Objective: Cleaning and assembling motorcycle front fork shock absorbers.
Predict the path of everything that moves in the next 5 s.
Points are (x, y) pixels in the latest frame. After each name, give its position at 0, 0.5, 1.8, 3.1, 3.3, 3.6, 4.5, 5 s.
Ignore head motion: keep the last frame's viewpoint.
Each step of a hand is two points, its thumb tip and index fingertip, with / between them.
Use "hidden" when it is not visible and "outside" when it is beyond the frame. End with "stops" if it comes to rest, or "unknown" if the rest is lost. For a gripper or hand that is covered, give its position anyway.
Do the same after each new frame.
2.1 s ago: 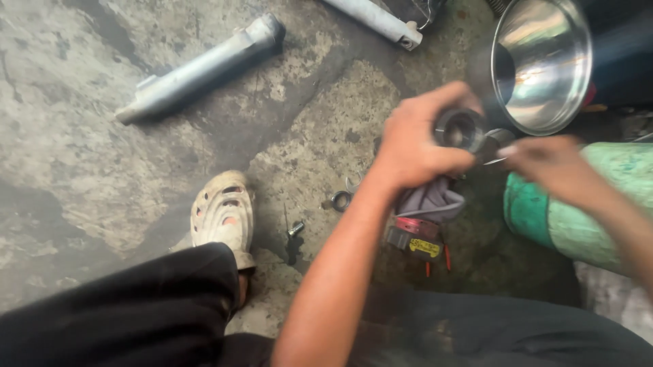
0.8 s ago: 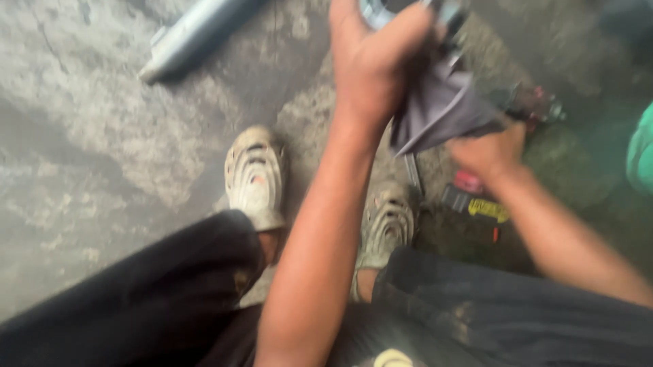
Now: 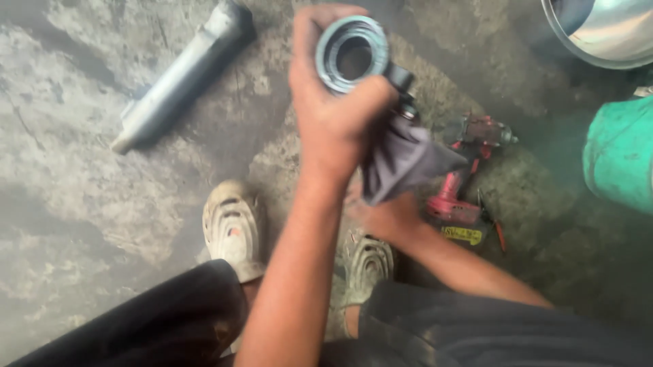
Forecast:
dark grey fork outer tube: (357, 63) (368, 6) hidden hidden hidden hidden hidden hidden
grey rag: (403, 158) (457, 79) hidden hidden hidden hidden hidden hidden
steel open-ended wrench: (415, 197) (435, 187) hidden hidden hidden hidden hidden hidden
left hand: (389, 76)/(361, 35) (395, 6)/outside unknown
right hand: (352, 198)/(356, 174) (424, 188)/(437, 171) unknown

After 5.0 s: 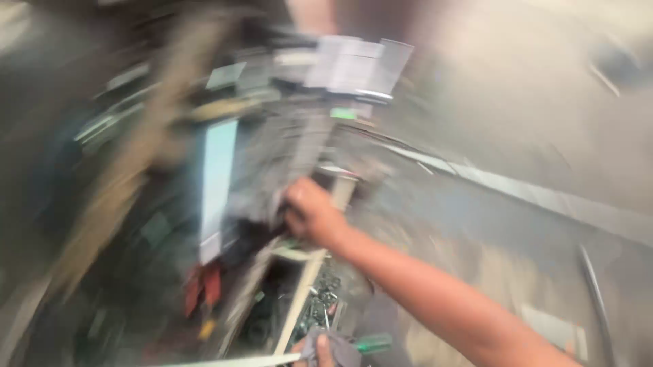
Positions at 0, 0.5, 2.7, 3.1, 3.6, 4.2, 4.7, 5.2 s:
dark grey fork outer tube: (349, 222) (349, 269) (521, 262) (526, 258) (531, 252) (531, 213) stops
grey rag: (332, 352) (360, 288) hidden hidden hidden hidden hidden hidden
grey rag: (267, 199) (512, 308) (554, 319) stops
long green-handled screwdriver: (281, 358) (385, 311) hidden hidden hidden (543, 293) (528, 264) (553, 247)
left hand: (320, 353)/(312, 348) (356, 263)/(355, 261) (519, 268)/(515, 257) (527, 269)/(518, 256) (529, 266)/(519, 252) (519, 329)/(498, 327) (514, 290)/(507, 283) (511, 217)/(502, 213)
right hand: (290, 216)/(286, 201) (536, 318)/(546, 307) unknown

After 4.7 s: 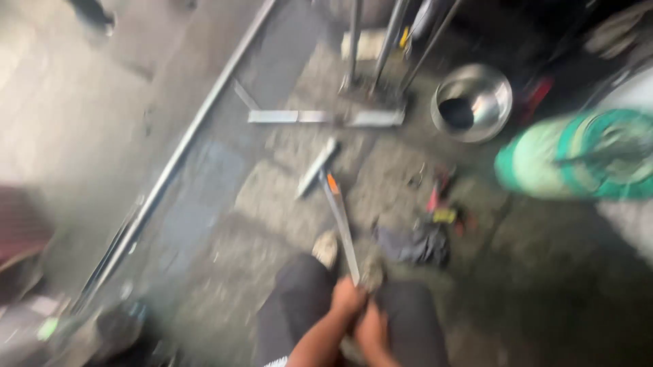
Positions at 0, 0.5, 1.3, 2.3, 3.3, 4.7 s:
dark grey fork outer tube: (333, 199) (333, 199) (363, 213) (365, 221) (375, 220) (364, 198)
long green-handled screwdriver: (349, 255) (359, 214) (440, 227) (410, 197) stops
small dark pick tool: hidden hidden hidden (398, 227) (384, 227) (435, 252)
left hand: (360, 282)/(353, 278) (319, 208)/(311, 209) (362, 215)/(355, 196) (363, 229)/(372, 204) (374, 227)/(379, 202) (372, 204)/(365, 188)
right hand: (361, 297)/(359, 298) (386, 274)/(393, 255) (484, 256)/(483, 252) (399, 225)/(396, 215) (387, 217)/(394, 211) (417, 249)/(420, 241)

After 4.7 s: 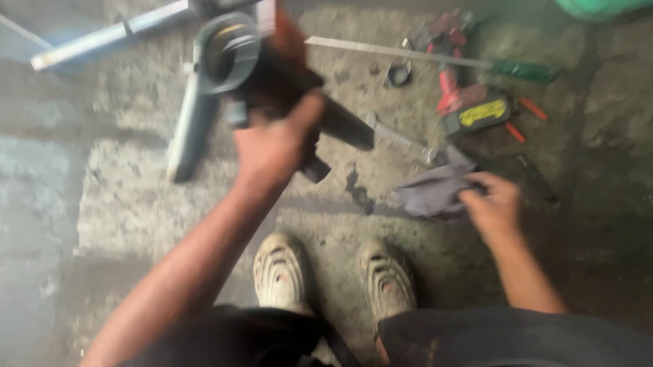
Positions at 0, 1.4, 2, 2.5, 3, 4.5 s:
dark grey fork outer tube: (281, 87) outside (425, 8) (341, 9) outside (356, 30)
grey rag: hidden outside (278, 10) (238, 3) outside (281, 6)
grey rag: (441, 189) hidden outside outside outside (448, 122)
left hand: (316, 105)/(284, 71) (542, 33)/outside (449, 48)/outside (398, 24)/outside (387, 21)/outside (420, 54)/outside

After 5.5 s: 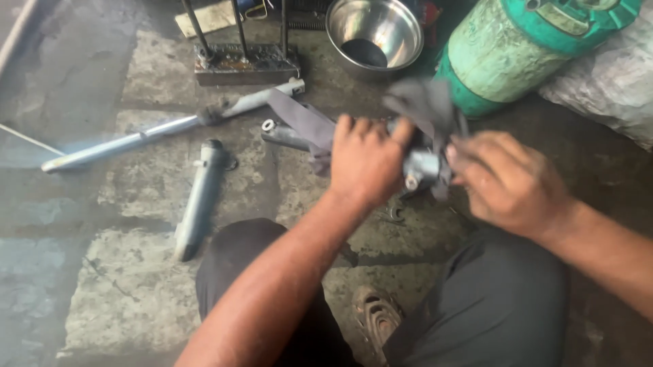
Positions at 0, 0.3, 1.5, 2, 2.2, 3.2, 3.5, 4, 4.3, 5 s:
dark grey fork outer tube: (355, 150) (360, 151) (336, 136) (342, 158) (351, 154) (388, 147) (389, 159) (372, 182) (374, 182) (334, 154)
grey rag: (306, 127) (305, 132) (293, 129) (302, 142) (302, 139) (302, 140) (317, 157) (325, 147) (327, 149) (278, 154)
grey rag: (434, 122) (424, 214) (398, 211) (433, 154) (440, 112) (439, 134) (438, 143) (443, 213) (441, 208) (400, 151)
left hand: (392, 158)/(397, 134) (399, 172)/(401, 129) (385, 142)/(388, 124) (395, 155)/(389, 127) (386, 154)/(394, 123) (402, 157)/(397, 107) (423, 176)/(406, 119) (394, 200)/(419, 158) (396, 197)/(421, 149) (369, 150)/(364, 117)
right hand: (456, 173)/(456, 156) (455, 164)/(456, 158) (437, 178)/(444, 160) (452, 176)/(447, 169) (456, 183)/(465, 171) unknown

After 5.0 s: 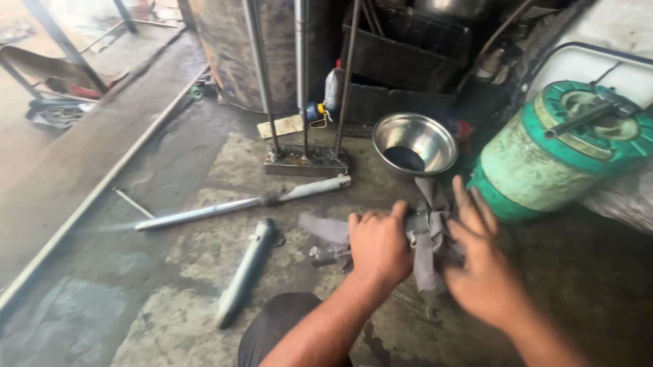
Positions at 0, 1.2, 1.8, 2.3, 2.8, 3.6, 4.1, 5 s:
dark grey fork outer tube: (375, 240) (391, 233) (374, 241) hidden hidden (391, 257) (404, 248) hidden
grey rag: (433, 243) (459, 229) (417, 225) (434, 251) (415, 230) (401, 226) (393, 239) (390, 217)
left hand: (406, 239)/(402, 212) (405, 246)/(406, 208) (386, 230)/(385, 198) (375, 239)/(384, 216) (389, 248)/(390, 211) (443, 240)/(436, 227) (429, 254)/(432, 230) (430, 257)/(431, 237)
right hand: (443, 262)/(435, 227) (460, 242)/(481, 203) (418, 252)/(434, 205) (432, 269)/(421, 238) (433, 232)/(457, 221) (443, 244)/(459, 223) (437, 258)/(430, 222) (427, 223)/(433, 206)

